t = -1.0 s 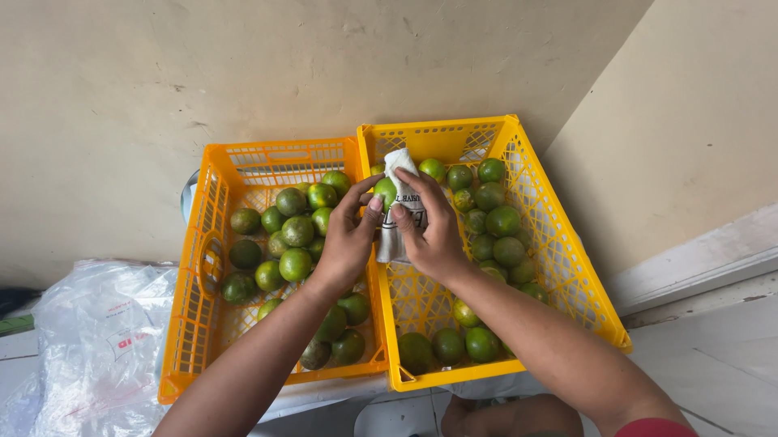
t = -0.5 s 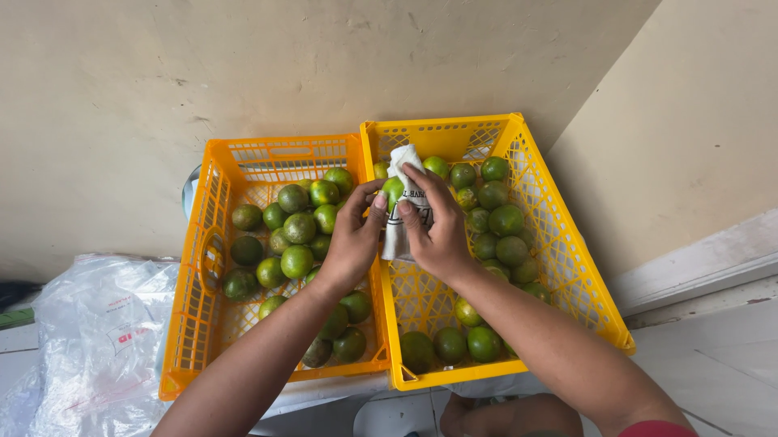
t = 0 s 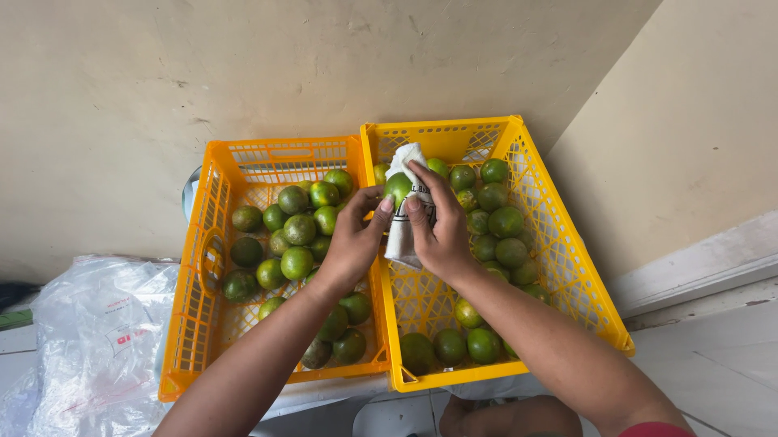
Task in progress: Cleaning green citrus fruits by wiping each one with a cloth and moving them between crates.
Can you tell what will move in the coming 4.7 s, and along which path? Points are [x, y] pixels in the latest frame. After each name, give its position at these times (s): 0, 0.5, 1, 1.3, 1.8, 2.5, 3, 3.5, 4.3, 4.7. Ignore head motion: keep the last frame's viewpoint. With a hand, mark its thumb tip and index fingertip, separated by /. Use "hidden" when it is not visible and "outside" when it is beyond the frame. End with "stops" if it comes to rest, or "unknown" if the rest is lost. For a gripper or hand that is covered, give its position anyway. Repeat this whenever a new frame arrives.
left hand: [384, 198]/[392, 186] [383, 192]/[382, 179] [392, 201]/[383, 179] [397, 205]/[396, 178] [388, 196]/[401, 192] [393, 208]/[393, 181] [397, 205]/[394, 175] [392, 207]/[391, 180] [394, 203]/[387, 181] [396, 210]/[393, 183]

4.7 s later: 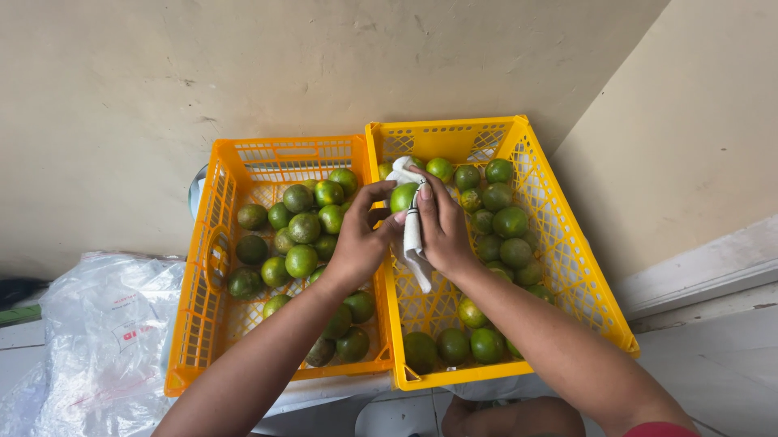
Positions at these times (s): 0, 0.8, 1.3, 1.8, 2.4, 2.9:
white cloth with black print: [415, 220] [406, 207] stops
left hand: [399, 210]/[397, 183] [390, 198]/[393, 178] [389, 199]/[397, 181] [382, 198]/[389, 175] [391, 197]/[400, 189] [385, 193]/[398, 192]
right hand: [424, 188]/[408, 162] [406, 195]/[400, 161] [399, 203]/[397, 166] stops

